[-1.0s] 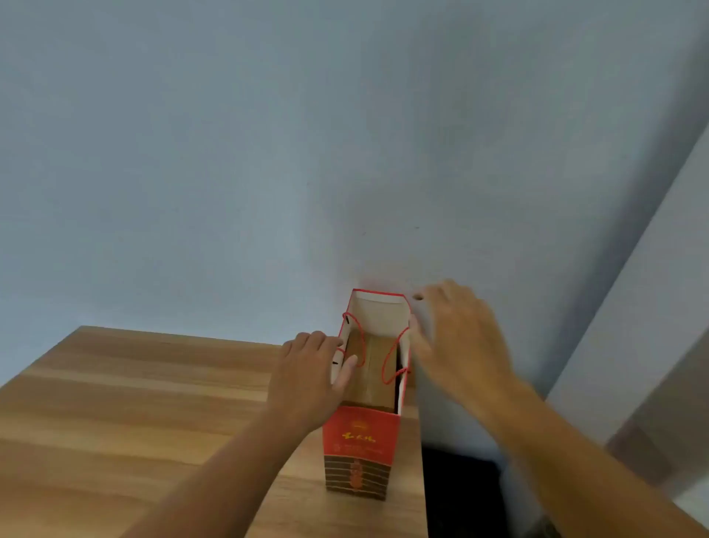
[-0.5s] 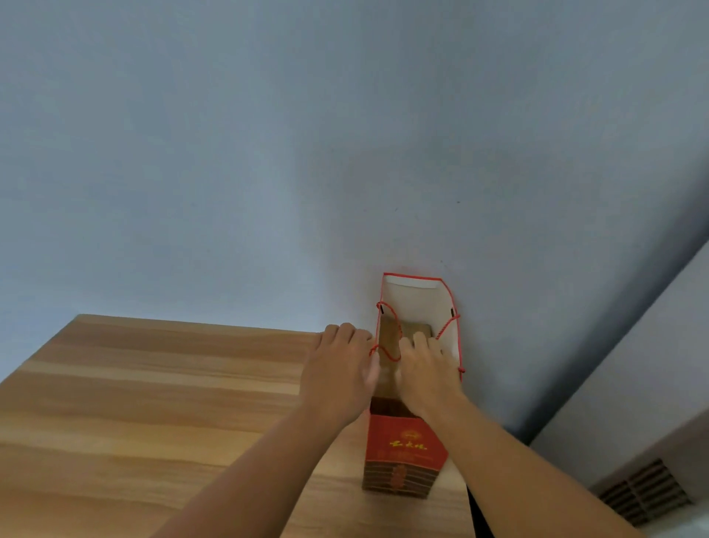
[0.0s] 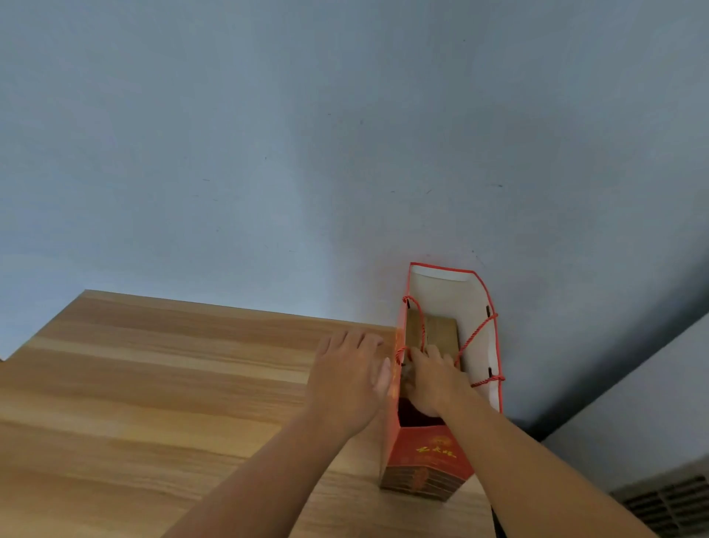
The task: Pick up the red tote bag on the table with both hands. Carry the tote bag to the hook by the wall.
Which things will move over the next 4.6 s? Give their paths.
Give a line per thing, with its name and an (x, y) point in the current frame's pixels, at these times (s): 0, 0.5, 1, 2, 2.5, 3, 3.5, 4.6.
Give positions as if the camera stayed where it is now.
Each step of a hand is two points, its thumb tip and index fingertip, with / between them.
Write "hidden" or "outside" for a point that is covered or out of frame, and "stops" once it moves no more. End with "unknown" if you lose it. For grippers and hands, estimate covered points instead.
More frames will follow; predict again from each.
red paper tote bag with rope handles: (441, 386) (444, 398) (453, 387) outside hidden outside outside outside
left hand: (388, 356)/(382, 339) (413, 337)/(401, 325) (478, 288)/(427, 260) outside unknown
right hand: (406, 385)/(409, 357) (429, 302)/(442, 296) (420, 258)/(437, 253) outside outside outside outside outside

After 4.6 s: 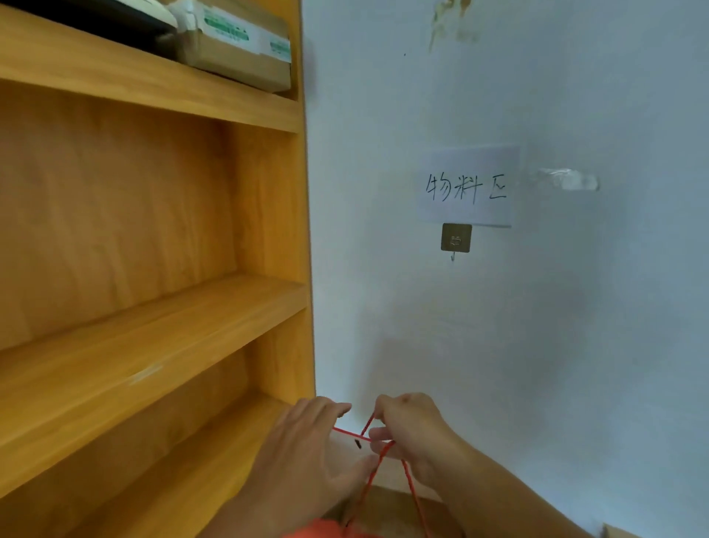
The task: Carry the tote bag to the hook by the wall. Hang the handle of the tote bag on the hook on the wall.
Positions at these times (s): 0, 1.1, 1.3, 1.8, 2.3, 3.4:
red paper tote bag with rope handles: (382, 505) (368, 393) (382, 380) (419, 344) (428, 324) (432, 338)
left hand: (386, 448)/(360, 395) (383, 327)/(390, 330) (389, 311)/(395, 310) (418, 280)/(422, 276) (430, 260)/(432, 257) (433, 282)/(429, 272)
right hand: (382, 413)/(378, 420) (411, 350)/(411, 344) (420, 326)/(421, 326) (447, 286)/(447, 289) (460, 260)/(459, 263) (450, 269)/(454, 272)

